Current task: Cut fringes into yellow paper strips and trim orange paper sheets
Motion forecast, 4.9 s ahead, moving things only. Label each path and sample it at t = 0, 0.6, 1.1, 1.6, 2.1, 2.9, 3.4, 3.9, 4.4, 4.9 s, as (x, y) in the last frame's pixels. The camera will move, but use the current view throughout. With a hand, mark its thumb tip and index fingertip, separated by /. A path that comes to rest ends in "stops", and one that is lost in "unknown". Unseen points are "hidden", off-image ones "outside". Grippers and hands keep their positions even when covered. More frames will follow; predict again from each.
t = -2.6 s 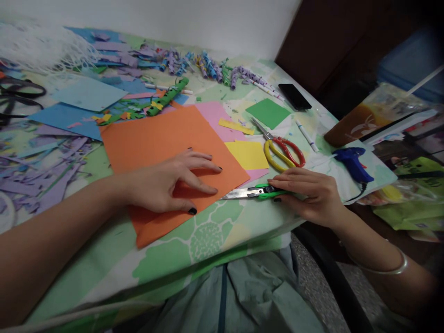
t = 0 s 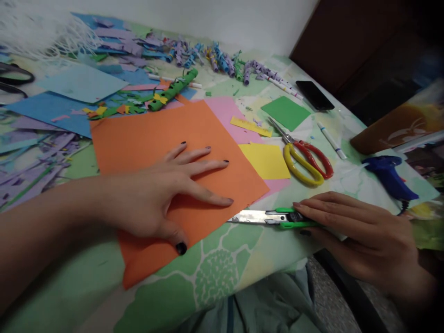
green utility knife: (288, 218) (289, 221) (287, 221) (292, 222) (343, 209) (306, 199) stops
orange paper strip: hidden hidden hidden hidden hidden hidden hidden (171, 256) (163, 253) (159, 259)
right hand: (311, 221)/(296, 208) (311, 225)/(296, 213) (311, 224)/(295, 213) (316, 227)/(303, 213) (355, 222)/(345, 199) (278, 220)/(273, 195) (250, 233)/(248, 225) (216, 262)/(204, 260) (214, 266)/(201, 266) (213, 259)/(200, 256)

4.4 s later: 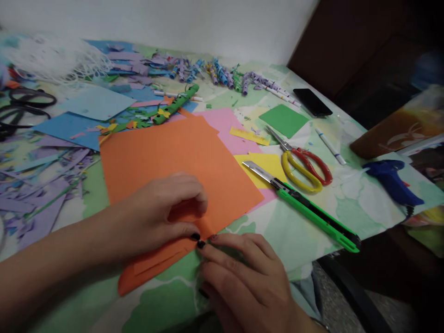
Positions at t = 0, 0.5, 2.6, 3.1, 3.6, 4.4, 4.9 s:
orange paper strip: (166, 259) (163, 264) (168, 264) (163, 280) (167, 279) (170, 257) (166, 259)
right hand: (214, 272)/(201, 272) (213, 266)/(201, 263) (211, 270)/(209, 258) (214, 266)/(209, 250) (215, 265)/(208, 253) (217, 265)/(208, 254) (216, 262)/(206, 250)

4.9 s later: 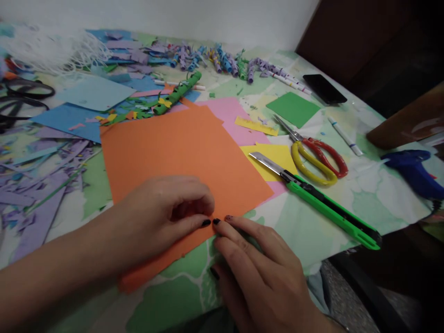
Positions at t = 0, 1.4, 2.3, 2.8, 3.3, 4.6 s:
green utility knife: (317, 200) (317, 200) (326, 262) (303, 310) (294, 315) (284, 306)
orange paper strip: (170, 255) (167, 253) (168, 250) (158, 249) (149, 266) (158, 269)
left hand: (207, 214)/(208, 219) (203, 218)/(205, 221) (158, 287)/(192, 236) (148, 271)/(185, 249) (172, 234)/(183, 232) (193, 243)/(194, 240)
right hand: (223, 259)/(212, 246) (241, 269)/(228, 269) (352, 318)/(336, 264) outside/(310, 309) outside/(303, 313) outside/(294, 301)

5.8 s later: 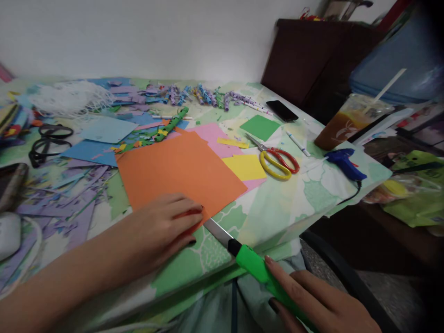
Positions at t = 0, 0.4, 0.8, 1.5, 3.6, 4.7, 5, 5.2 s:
green utility knife: (257, 266) (257, 258) (256, 256) (253, 251) (307, 157) (313, 140) stops
red and yellow scissors: (273, 158) (273, 158) (273, 158) (273, 158) (273, 158) (266, 137) (247, 154) (246, 166)
orange paper strip: (194, 225) hidden hidden hidden (172, 207) (177, 138) (175, 138) (178, 141)
left hand: (196, 229)/(208, 222) (191, 254)/(203, 221) (190, 252)/(204, 221) (187, 251)/(205, 222) (199, 195)/(190, 207) (192, 136)/(193, 147) (192, 138)/(195, 152) (197, 141)/(201, 154)
right hand: (282, 300)/(263, 262) (284, 288)/(265, 252) (284, 284)/(265, 250) (278, 280)/(262, 246) (314, 165)/(312, 160) (257, 158)/(245, 134) (235, 171)/(239, 158) (238, 183)/(245, 167)

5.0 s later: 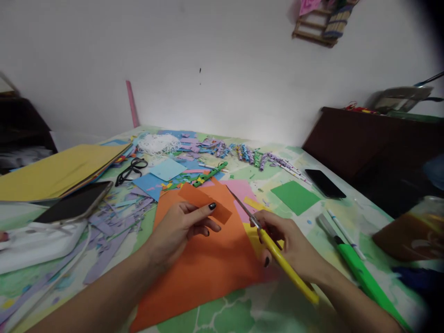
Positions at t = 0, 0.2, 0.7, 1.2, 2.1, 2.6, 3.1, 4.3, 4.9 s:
red and yellow scissors: (267, 240) (265, 252) (268, 254) (266, 255) (265, 255) (264, 254) (264, 255) (264, 254) (266, 250)
orange paper strip: (205, 203) (206, 205) (207, 208) (208, 210) stops
left hand: (218, 207)/(217, 218) (222, 211)/(222, 222) (222, 214)/(224, 222) (224, 217)/(225, 228) (227, 218)/(222, 231) (226, 219)/(223, 230) (228, 220)/(224, 232) (228, 223)/(227, 235) (226, 218)/(220, 232)
right hand: (250, 254)/(259, 238) (252, 270)/(264, 251) (255, 270)/(258, 250) (251, 275)/(255, 248) (250, 272)/(256, 255) (251, 271)/(254, 255) (250, 274)/(260, 263) (250, 268)/(255, 253) (251, 268)/(257, 248)

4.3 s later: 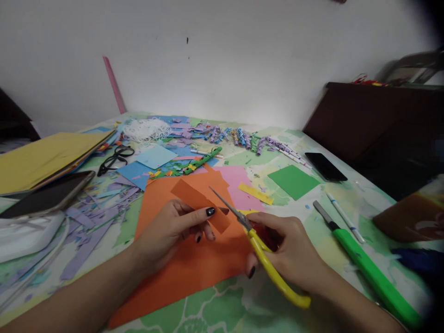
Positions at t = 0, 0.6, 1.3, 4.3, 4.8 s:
red and yellow scissors: (257, 242) (259, 239) (287, 211) (302, 189) (294, 205)
orange paper strip: (200, 203) (198, 200) (206, 216) (158, 296) (158, 296)
left hand: (216, 211)/(216, 224) (214, 206)/(208, 221) (218, 228)/(211, 223) unknown
right hand: (242, 257)/(248, 242) (243, 257)/(250, 236) (276, 194)/(265, 205) (307, 196)/(289, 167) (293, 191)/(270, 190)

